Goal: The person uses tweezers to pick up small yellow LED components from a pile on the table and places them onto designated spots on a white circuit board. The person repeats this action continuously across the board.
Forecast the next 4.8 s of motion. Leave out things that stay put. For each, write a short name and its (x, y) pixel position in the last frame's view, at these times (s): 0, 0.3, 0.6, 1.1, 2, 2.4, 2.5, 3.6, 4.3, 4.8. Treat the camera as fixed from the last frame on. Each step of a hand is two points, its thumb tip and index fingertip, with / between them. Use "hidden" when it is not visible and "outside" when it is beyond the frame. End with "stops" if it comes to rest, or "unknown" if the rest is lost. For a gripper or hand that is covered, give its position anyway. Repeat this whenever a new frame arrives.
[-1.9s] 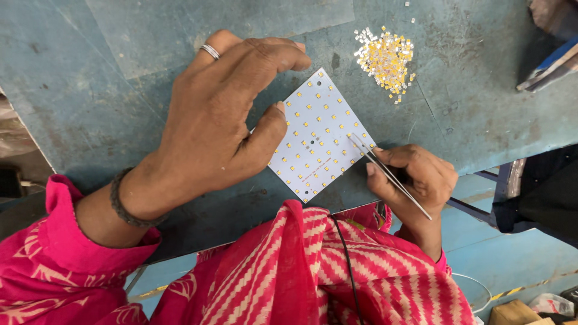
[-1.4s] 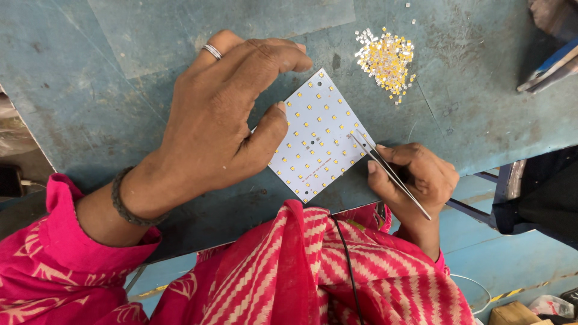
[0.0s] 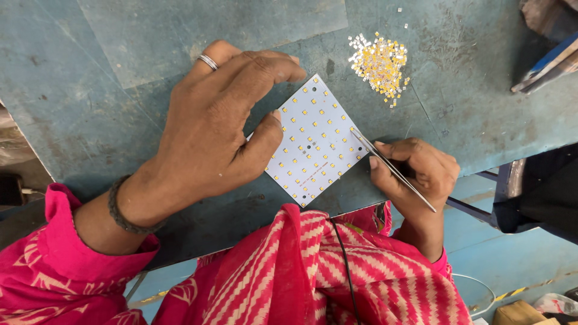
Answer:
metal tweezers: (393, 171) (394, 171) (398, 170) (398, 168) (394, 166) (395, 166) (395, 165) (404, 162) (383, 172) (380, 171)
right hand: (373, 154)/(391, 157) (374, 153)/(391, 155) (374, 154)/(395, 156) (378, 151)/(396, 155) (373, 150)/(391, 152) (374, 149)/(391, 153) (374, 149)/(391, 153) (382, 141)/(391, 140) (361, 154)/(378, 156) (358, 158)/(378, 158)

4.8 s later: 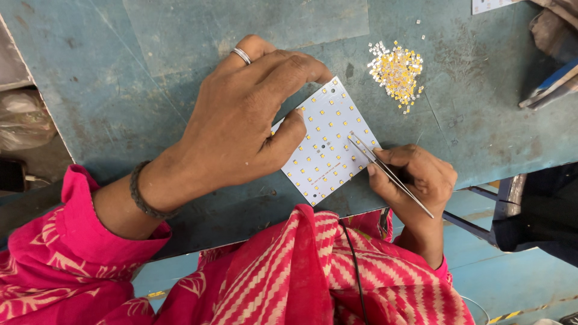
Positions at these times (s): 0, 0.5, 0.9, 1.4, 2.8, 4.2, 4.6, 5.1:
metal tweezers: (391, 175) (396, 175) (394, 175) (391, 174) (432, 187) (434, 210) (432, 193) (401, 198)
left hand: (291, 114)/(316, 79) (293, 114)/(317, 79) (292, 116)/(315, 79) (292, 114)/(315, 79) (311, 133)/(334, 100) (289, 181)/(280, 166) (285, 161)/(275, 144) (317, 309)/(342, 292)
right hand: (370, 161)/(390, 162) (376, 158)/(392, 158) (374, 159)/(390, 161) (371, 157)/(390, 161) (412, 175)/(429, 164) (417, 217)/(421, 199) (418, 185)/(430, 186) (384, 189)/(395, 184)

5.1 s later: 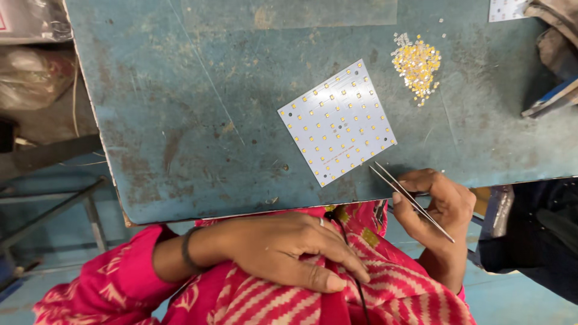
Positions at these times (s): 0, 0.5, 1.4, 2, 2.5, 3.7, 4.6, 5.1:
metal tweezers: (413, 202) (402, 183) (393, 177) (387, 177) (391, 181) (376, 182) (377, 182) (375, 193)
left hand: (335, 292)/(355, 282) (323, 239)/(327, 223) (283, 176)/(287, 168) (284, 174)/(288, 169) (286, 173)/(290, 169) (290, 175)/(296, 169) stops
right hand: (397, 192)/(408, 188) (389, 166)/(400, 173) (378, 161)/(397, 167) (374, 164)/(389, 168) (376, 166)/(390, 167) (362, 168)/(380, 172) (365, 167)/(380, 174) (360, 175)/(376, 181)

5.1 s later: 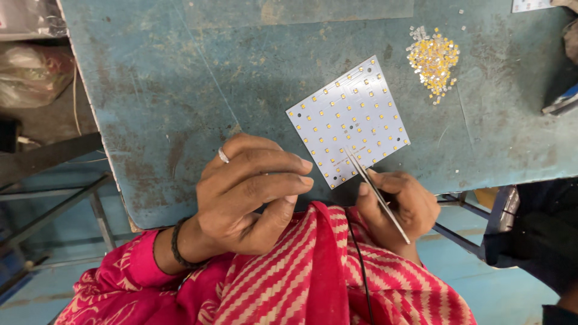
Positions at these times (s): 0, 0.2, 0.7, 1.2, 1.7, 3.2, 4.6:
metal tweezers: (377, 196) (364, 190) (365, 190) (369, 188) (366, 187) stops
right hand: (363, 177)/(379, 183) (349, 174)/(366, 176) (351, 174)/(365, 176) (355, 171)/(371, 174) (352, 173)/(369, 173) (351, 178)/(364, 177) (352, 176)/(365, 176)

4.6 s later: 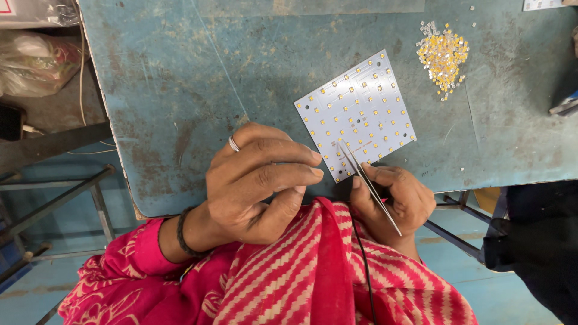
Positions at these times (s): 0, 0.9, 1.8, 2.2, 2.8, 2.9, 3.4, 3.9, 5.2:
metal tweezers: (370, 188) (356, 196) (357, 191) (355, 191) (352, 189) (354, 191) (352, 191) (401, 202) (389, 192)
right hand: (357, 172)/(370, 172) (341, 180)/(354, 177) (340, 177)/(355, 177) (341, 175)/(357, 176) (337, 174)/(351, 173) (339, 175)/(351, 173) (336, 176)/(351, 175) (386, 183)/(397, 184) (377, 176)/(391, 180)

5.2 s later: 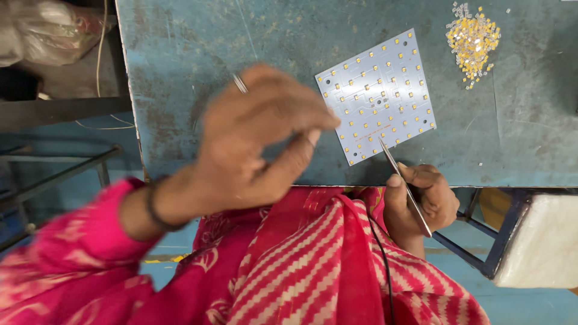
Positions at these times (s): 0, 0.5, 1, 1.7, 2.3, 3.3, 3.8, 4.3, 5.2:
metal tweezers: (405, 187) (418, 194) (434, 187) (437, 185) (451, 159) (429, 165) (432, 165) (427, 164) (422, 177)
left hand: (310, 126)/(324, 121) (418, 12)/(414, 7) unknown
right hand: (393, 170)/(407, 175) (401, 173)/(418, 178) (419, 165)/(437, 177) (420, 164)/(440, 175) (438, 140)/(448, 145) (412, 148)/(430, 149) (418, 146)/(438, 155) (412, 149)/(430, 153) (409, 155)/(423, 165)

